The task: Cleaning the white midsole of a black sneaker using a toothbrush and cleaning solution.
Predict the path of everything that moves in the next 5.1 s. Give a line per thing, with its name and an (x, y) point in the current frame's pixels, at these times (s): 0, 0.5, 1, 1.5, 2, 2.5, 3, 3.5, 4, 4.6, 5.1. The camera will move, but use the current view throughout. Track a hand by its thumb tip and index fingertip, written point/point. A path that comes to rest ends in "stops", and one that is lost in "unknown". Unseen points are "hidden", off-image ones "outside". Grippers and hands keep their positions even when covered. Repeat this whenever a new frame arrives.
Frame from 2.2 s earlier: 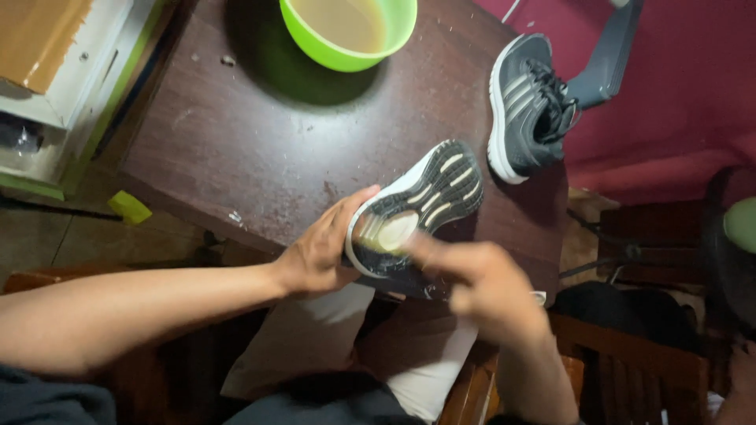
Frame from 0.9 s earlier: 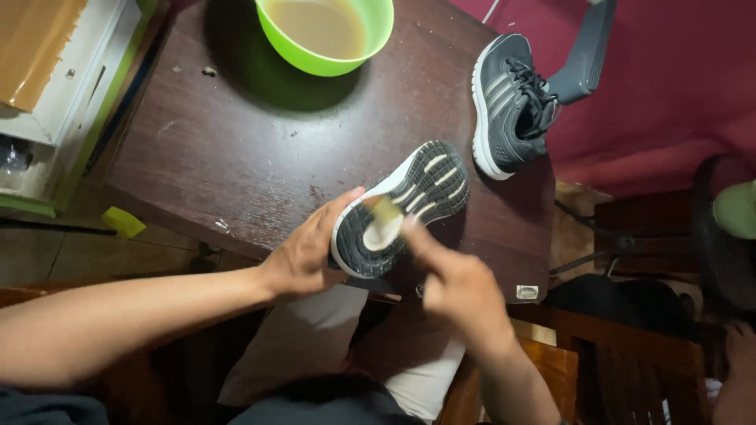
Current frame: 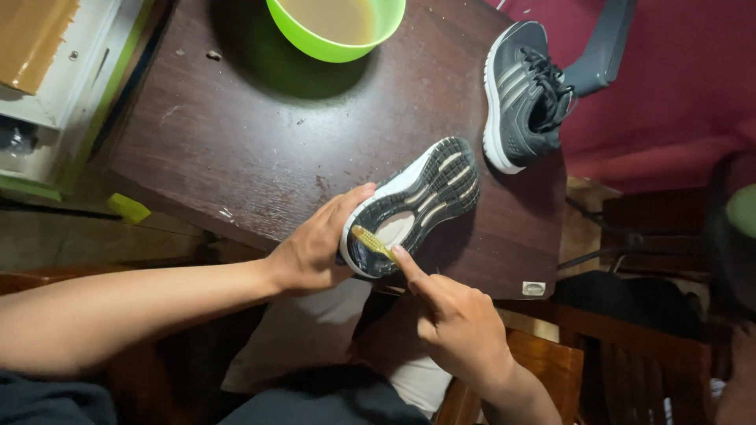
black sneaker with white midsole: (411, 207) (409, 204) (412, 203) (410, 198) (410, 208) (403, 198) (404, 194) (405, 186) (404, 188) (405, 193) (407, 195)
yellow toothbrush with orange tip: (391, 253) (444, 281) (451, 239) (424, 245) (429, 253) (471, 276) (419, 282) (458, 254) (457, 235) (441, 237) (479, 198)
left hand: (370, 265)/(369, 194) (369, 266)/(367, 186) (364, 262)/(368, 182) (367, 260)/(368, 177) (356, 257)/(376, 194) (332, 229)/(396, 246) (335, 228)/(384, 235) (333, 222)/(385, 228) (328, 217)/(386, 230) (331, 222)/(383, 226) (331, 229)/(382, 233)
right hand: (438, 316)/(396, 249) (474, 350)/(453, 279) (472, 293)/(459, 237) (455, 297)/(436, 244) (456, 308)/(434, 259) (479, 325)/(478, 272) (453, 325)/(429, 276) (474, 303)/(471, 249) (463, 274)/(465, 235) (481, 285)/(458, 234) (490, 242)/(487, 197)

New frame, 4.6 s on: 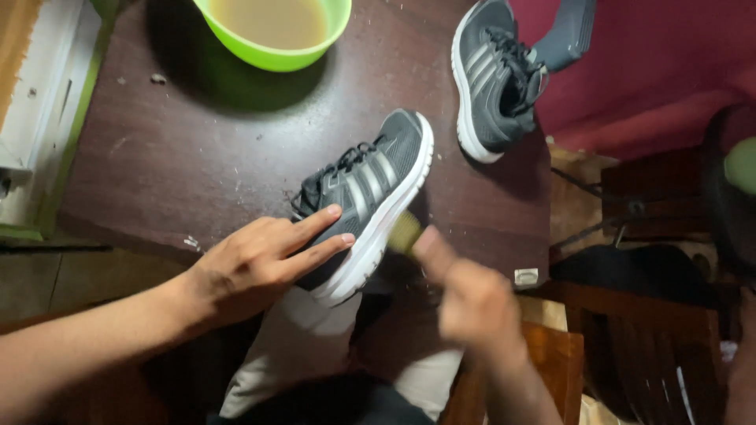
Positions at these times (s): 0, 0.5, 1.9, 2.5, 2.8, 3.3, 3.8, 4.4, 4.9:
black sneaker with white midsole: (365, 203) (369, 204) (315, 255) (270, 313) (274, 301) (275, 299) (270, 306) (266, 308) (270, 299)
yellow toothbrush with orange tip: (415, 241) (451, 194) (487, 231) (444, 262) (349, 278) (365, 232) (361, 233) (385, 200) (356, 251)
left hand: (291, 243)/(344, 241) (294, 249)/(346, 248) (296, 331)/(343, 322) (300, 250)/(284, 198) (307, 209)/(289, 180) (311, 220)/(297, 183) (311, 226)/(300, 190) (309, 231)/(301, 195) (303, 203)/(291, 184)
right hand: (462, 285)/(430, 237) (466, 239)/(459, 192) (522, 299)/(492, 229) (458, 294)/(455, 254) (392, 298)/(349, 277) (402, 256)/(367, 232) (410, 256)/(364, 229) (427, 242)/(391, 203) (399, 280)/(363, 253)

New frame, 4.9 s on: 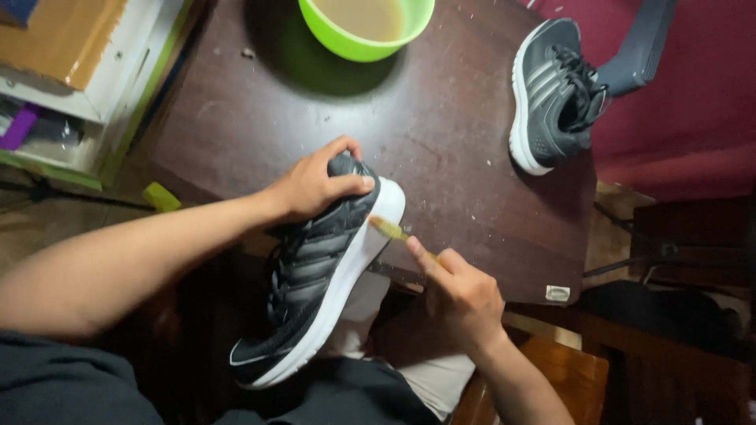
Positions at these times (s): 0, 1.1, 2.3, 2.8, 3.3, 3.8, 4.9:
black sneaker with white midsole: (321, 269) (307, 248) (332, 267) (337, 247) (341, 250) (345, 249) (352, 248)
yellow toothbrush with orange tip: (405, 238) (457, 198) (423, 228) (485, 204) (390, 268) (390, 262) (381, 241)
left hand: (367, 184)/(355, 166) (352, 176)/(360, 157) (367, 172)/(366, 153) (339, 160)/(343, 138) (345, 147)/(340, 156) (339, 145)/(332, 143) (341, 145)/(333, 150)
right hand: (441, 273)/(413, 240) (467, 236)/(461, 201) (459, 265)/(430, 231) (492, 242)/(494, 200) (426, 308)/(399, 272) (405, 329)/(397, 268) (395, 290)/(393, 253)

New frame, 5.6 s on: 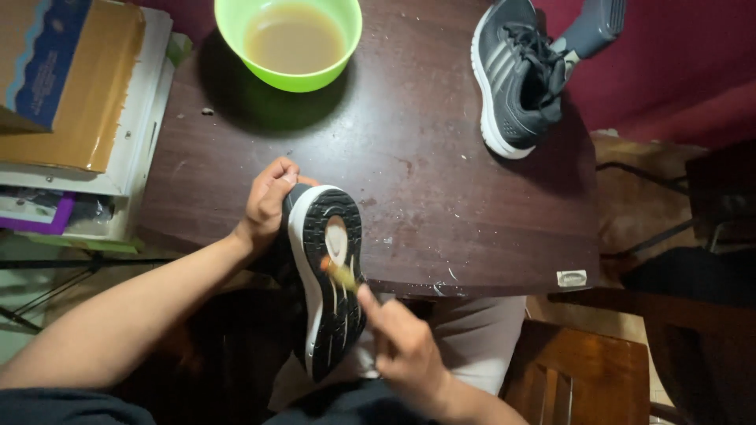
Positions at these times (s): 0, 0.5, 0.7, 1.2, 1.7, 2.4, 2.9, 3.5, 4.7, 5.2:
yellow toothbrush with orange tip: (354, 287) (349, 242) (339, 250) (357, 224) (359, 223) (366, 321) (355, 311) (338, 253) (377, 233) (364, 267)
left hand: (295, 176)/(291, 184) (294, 180)/(289, 188) (295, 177)/(291, 186) (298, 178)/(292, 187) (294, 169)/(298, 191) (291, 165)/(295, 181) (290, 164)/(299, 177) (288, 166)/(296, 171) (293, 167)/(300, 171) (291, 168)/(302, 171)
right hand: (380, 323)/(363, 290) (363, 291)/(359, 248) (367, 294)/(350, 255) (394, 272)/(363, 227) (384, 263)/(368, 229) (402, 360)/(373, 325) (389, 360)/(361, 314) (361, 306)/(347, 259) (400, 280)/(384, 239) (391, 301)/(370, 275)

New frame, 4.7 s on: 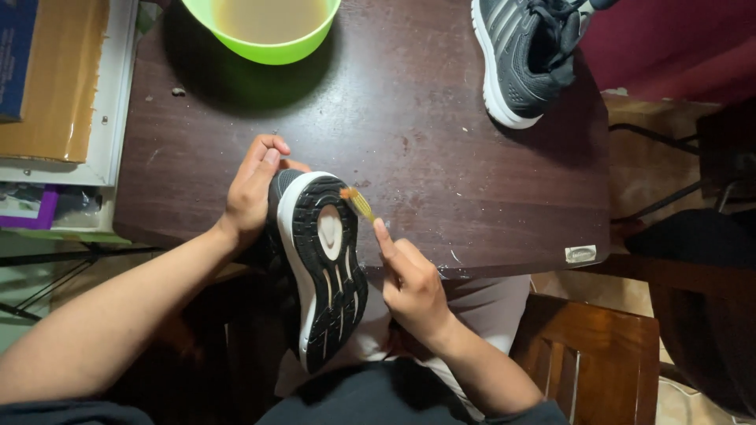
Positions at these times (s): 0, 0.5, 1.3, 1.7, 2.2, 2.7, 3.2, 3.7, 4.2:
black sneaker with white midsole: (319, 264) (318, 263) (320, 267) (320, 266) (320, 268) (319, 268) (317, 284) (286, 313) (280, 320)
yellow toothbrush with orange tip: (372, 220) (359, 257) (359, 236) (349, 254) (370, 258) (367, 202) (395, 206) (405, 230) (406, 251)
left hand: (276, 151)/(284, 155) (274, 152)/(286, 155) (276, 151)/(290, 153) (278, 151)/(291, 153) (278, 151)/(291, 154) (280, 149)/(297, 156) (284, 160)/(294, 185) (312, 207)/(308, 231) (314, 233)/(311, 243)
right hand: (399, 268)/(379, 227) (390, 290)/(366, 266) (388, 288)/(365, 243) (374, 303)/(353, 261) (399, 305)/(376, 262) (397, 263)/(373, 207) (428, 259)/(402, 209) (456, 300)/(413, 237) (464, 285)/(410, 252)

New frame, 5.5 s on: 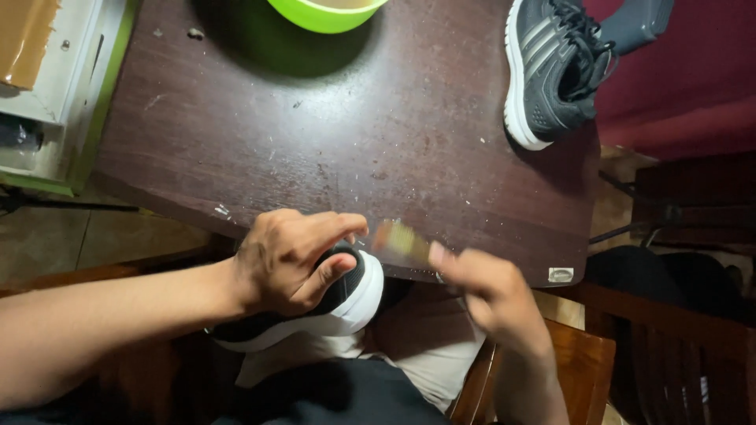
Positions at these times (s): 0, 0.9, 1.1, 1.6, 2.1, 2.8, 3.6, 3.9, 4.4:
black sneaker with white midsole: (307, 305) (300, 308) (291, 314) (289, 317) (285, 320) (496, 344) (430, 318) (405, 308) (403, 303)
yellow toothbrush with orange tip: (428, 253) (405, 290) (408, 290) (374, 322) (485, 229) (549, 302) (473, 303) (431, 344) (423, 344)
left hand: (348, 262)/(363, 232) (360, 181)/(337, 205) (372, 198)/(345, 200) (368, 192)/(349, 188) (374, 218)/(365, 189) outside outside/(371, 388) (327, 400)/(333, 368) (326, 397)/(330, 371)
right hand: (469, 284)/(428, 251) (453, 332)/(415, 295) (463, 340)/(415, 288) (430, 365)/(378, 322) (493, 271)/(495, 228) (551, 337)/(560, 289) (503, 339)/(490, 309) (470, 387)/(448, 351) (453, 376)/(437, 348)

